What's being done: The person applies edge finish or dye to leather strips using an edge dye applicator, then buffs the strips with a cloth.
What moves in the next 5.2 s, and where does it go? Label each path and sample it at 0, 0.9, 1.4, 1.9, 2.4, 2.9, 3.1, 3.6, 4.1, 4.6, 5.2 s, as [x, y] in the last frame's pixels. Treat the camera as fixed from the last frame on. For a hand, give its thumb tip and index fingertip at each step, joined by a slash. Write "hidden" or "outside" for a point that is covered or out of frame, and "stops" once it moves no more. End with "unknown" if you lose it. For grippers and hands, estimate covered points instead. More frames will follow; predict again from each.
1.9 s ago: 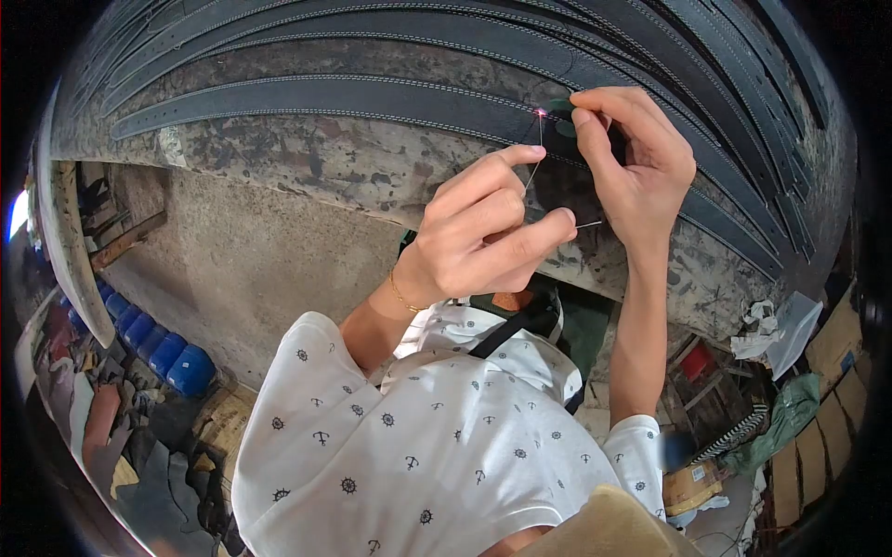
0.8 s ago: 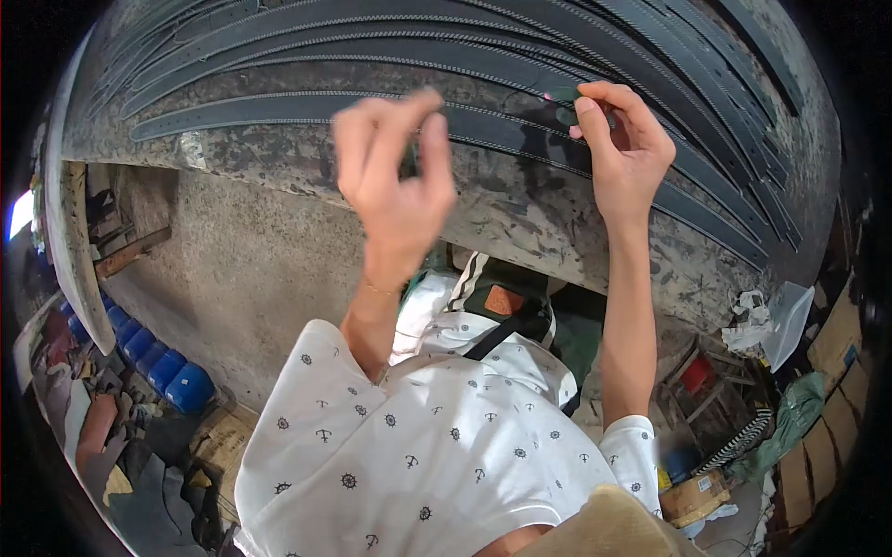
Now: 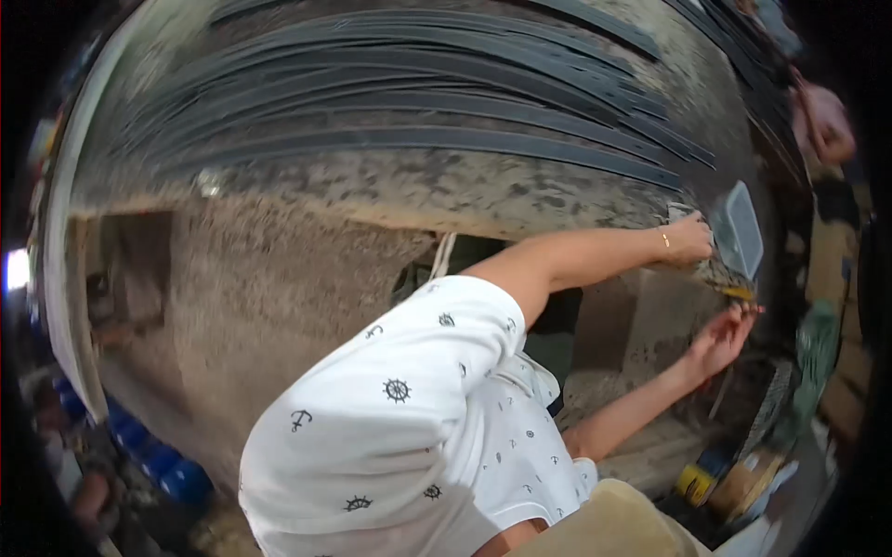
small green tool with glowing tip: [748, 308] [547, 112] [542, 114] [553, 111] [492, 130] [463, 159] [463, 160] [471, 152] [472, 153] [466, 157] [467, 158]
grey cloth: [686, 234] [273, 148] stops
dark stitched leather strip: [453, 139] [453, 139] [454, 136] [452, 133] [446, 151] stops
left hand: [688, 257]/[696, 250] [363, 142]/[356, 117] [426, 158]/[431, 126] [397, 140]/[394, 123] [420, 176]/[420, 168] [445, 189]/[447, 183] [445, 190]/[447, 183] [408, 177]/[412, 173] [413, 188]/[414, 182] [440, 178]/[439, 175] [447, 177]/[446, 172]
right hand: [749, 316]/[753, 302] [551, 114]/[548, 103] [548, 115]/[544, 104] [560, 111]/[558, 101] [497, 130]/[493, 121] [473, 158]/[470, 147] [471, 157]/[469, 149] [478, 150]/[474, 143] [480, 147]/[476, 140] [475, 153]/[472, 144] [475, 154]/[471, 145]

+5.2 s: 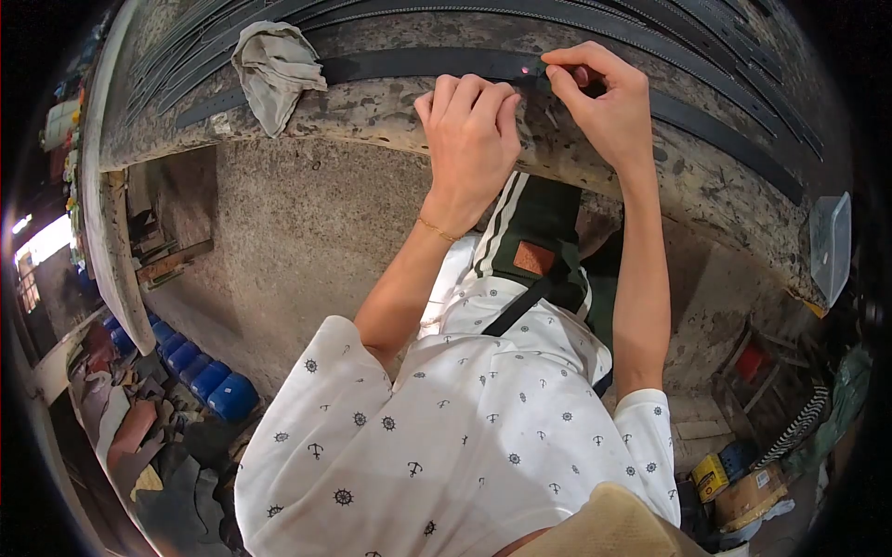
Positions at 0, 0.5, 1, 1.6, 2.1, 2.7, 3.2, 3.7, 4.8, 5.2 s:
small green tool with glowing tip: [541, 75] [535, 80] [615, 37] [763, 125] [762, 113] [753, 266] [763, 267] [785, 284] [779, 346] [776, 233]
grey cloth: [276, 72] [276, 72] [272, 52] [633, 89] [194, 75] [379, 29] [341, 28] [527, 55] [735, 139] [779, 175]
dark stitched leather strip: [506, 65] [506, 65] [506, 65] [506, 65] [506, 65] [506, 65] [506, 65] [506, 65] [506, 65] [476, 88]
left hand: [512, 98]/[510, 92] [508, 104]/[512, 99] [314, 68]/[292, 42] [580, 138]/[615, 109] [212, 92]/[201, 79] [414, 79]/[419, 47] [381, 46]/[348, 9] [532, 89]/[534, 54] [794, 227]/[815, 217] [725, 177]/[732, 163]
right hand: [553, 71]/[547, 57] [546, 80]/[543, 65] [635, 41]/[632, 28] [786, 135]/[779, 119] [778, 125]/[776, 107] [765, 270]/[767, 262] [765, 272]/[767, 267] [783, 287]/[787, 282] [776, 349]/[780, 348] [784, 244]/[786, 235]

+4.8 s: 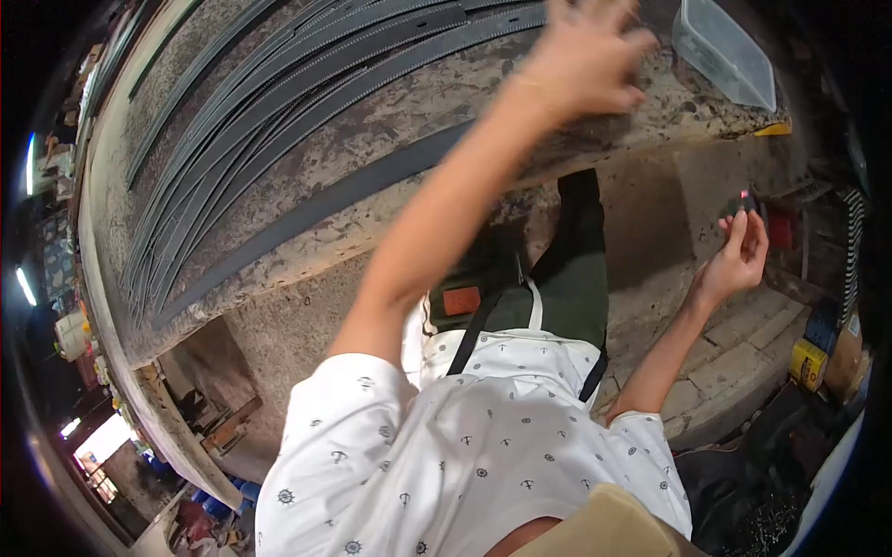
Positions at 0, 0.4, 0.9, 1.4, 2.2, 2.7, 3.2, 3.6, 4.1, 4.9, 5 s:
small green tool with glowing tip: [746, 206] [606, 107] [563, 108] [535, 112] [536, 111] [540, 109] [532, 113] [556, 107] [662, 114] [543, 104] [540, 104]
grey cloth: [459, 86] [540, 58] [540, 58] [540, 58] [540, 58] [540, 58] [540, 58] [540, 58] [537, 104] [419, 101] [420, 101]
dark stitched leather strip: [328, 202] [316, 208] [323, 206] [329, 205] [332, 199] [334, 196] [337, 191] [364, 183] stops
left hand: [629, 79]/[639, 44] [512, 115]/[510, 96] [515, 106]/[521, 95] [516, 108]/[518, 95] [506, 101]/[508, 89] [513, 107]/[516, 96] [514, 107]/[515, 95] [485, 48]/[481, 40] [514, 119]/[524, 98] [400, 111]/[416, 86] [401, 110]/[418, 86]
right hand: [743, 212]/[750, 207] [623, 109]/[622, 96] [574, 104]/[574, 94] [546, 107]/[548, 100] [548, 106]/[547, 99] [550, 105]/[549, 97] [542, 109]/[543, 100] [567, 103]/[562, 94] [673, 115]/[668, 99] [550, 91]/[544, 85] [549, 93]/[542, 87]

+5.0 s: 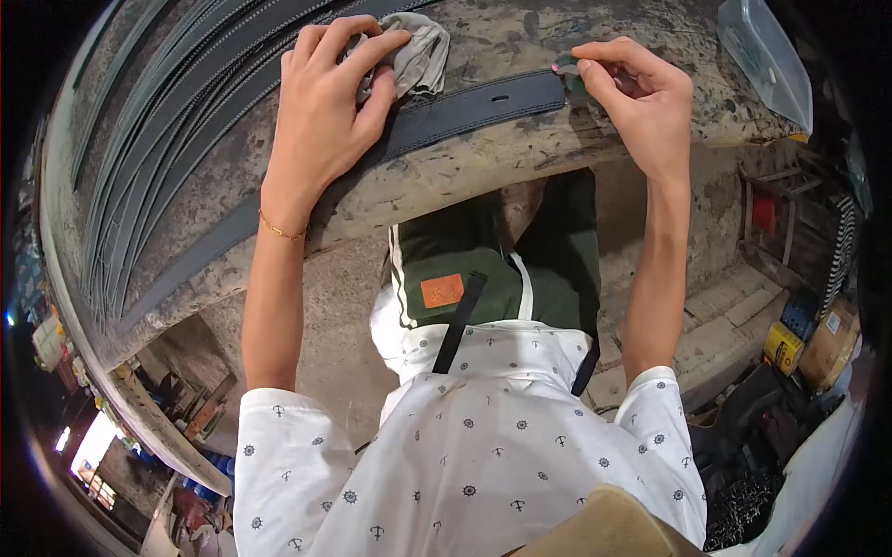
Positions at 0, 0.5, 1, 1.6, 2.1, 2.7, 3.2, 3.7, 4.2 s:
small green tool with glowing tip: [571, 74] [579, 70] [645, 38] [608, 88] [590, 91] [590, 94] [591, 92] [616, 84] [693, 77]
grey cloth: [410, 57] [407, 57] [536, 84] [425, 58] [418, 61] [414, 59] [418, 56] [509, 47] [589, 52]
dark stitched leather strip: [328, 178] [328, 178] [328, 178] [327, 172] [330, 170] [328, 170] [329, 168] [313, 178] [307, 179]
left hand: [379, 68]/[405, 36] [380, 62]/[398, 31] [521, 86]/[533, 60] [544, 106]/[534, 80] [541, 99]/[532, 78] [542, 97]/[531, 77] [541, 99]/[532, 78] [540, 107]/[546, 75] [560, 120]/[575, 104]
right hand: [586, 62]/[576, 54] [597, 58]/[589, 46] [672, 49]/[661, 27] [619, 81]/[615, 66] [608, 83]/[604, 66] [606, 86]/[604, 70] [608, 85]/[606, 69] [635, 80]/[632, 65] [708, 85]/[702, 66]

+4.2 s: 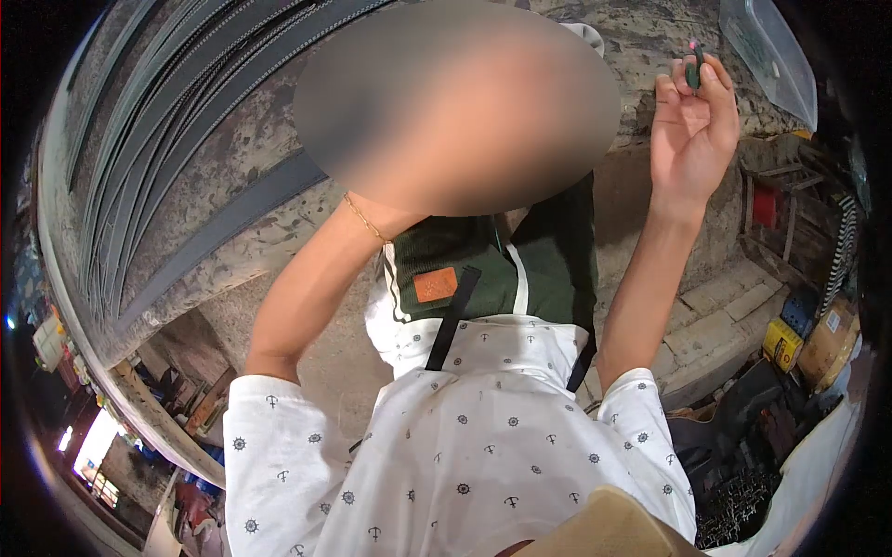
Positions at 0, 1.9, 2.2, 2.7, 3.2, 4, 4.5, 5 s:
small green tool with glowing tip: [694, 67] [580, 90] [627, 75] [685, 71] [691, 72] [678, 64] [675, 66] [663, 66]
grey cloth: [583, 39] hidden [443, 28] [484, 37] [501, 55] [319, 50] stops
dark stitched leather strip: [290, 177] hidden [307, 164] [301, 170] [301, 170] [264, 202] [276, 172] [300, 157]
right hand: [710, 76]/[704, 57] [595, 80]/[592, 72] [635, 70]/[633, 58] [705, 79]/[703, 64] [710, 83]/[709, 66] [699, 73]/[696, 56] [697, 72]/[691, 55] [684, 70]/[676, 55]

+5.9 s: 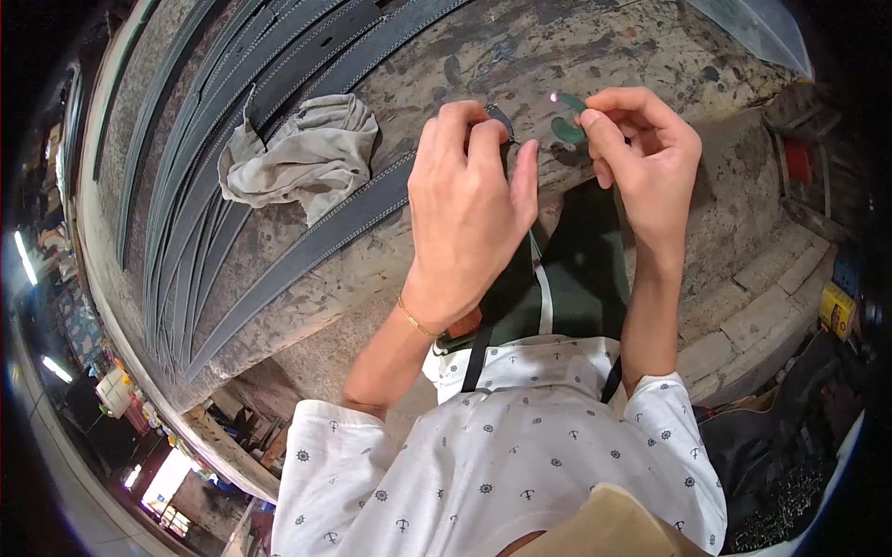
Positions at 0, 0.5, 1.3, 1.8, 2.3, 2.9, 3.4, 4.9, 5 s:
small green tool with glowing tip: [570, 117] [556, 124] [531, 147] [530, 146] [533, 145] [549, 134] [540, 146] [690, 238] [678, 239]
dark stitched leather strip: [332, 234] [331, 232] [346, 215] [347, 212] [346, 211] [340, 216] [341, 215] [301, 314] [301, 314]
left hand: [522, 147]/[503, 137] [509, 146]/[502, 136] [503, 148]/[502, 135] [503, 148]/[502, 136] [499, 150]/[501, 135] [505, 153]/[505, 130] [499, 152]/[505, 136] [308, 322]/[291, 301] [307, 241]/[285, 221]
right hand: [586, 114]/[586, 106] [572, 122]/[574, 114] [552, 142]/[551, 132] [552, 141]/[548, 130] [554, 141]/[551, 130] [568, 131]/[563, 116] [559, 141]/[557, 128] [704, 232]/[702, 219] [693, 236]/[691, 223]

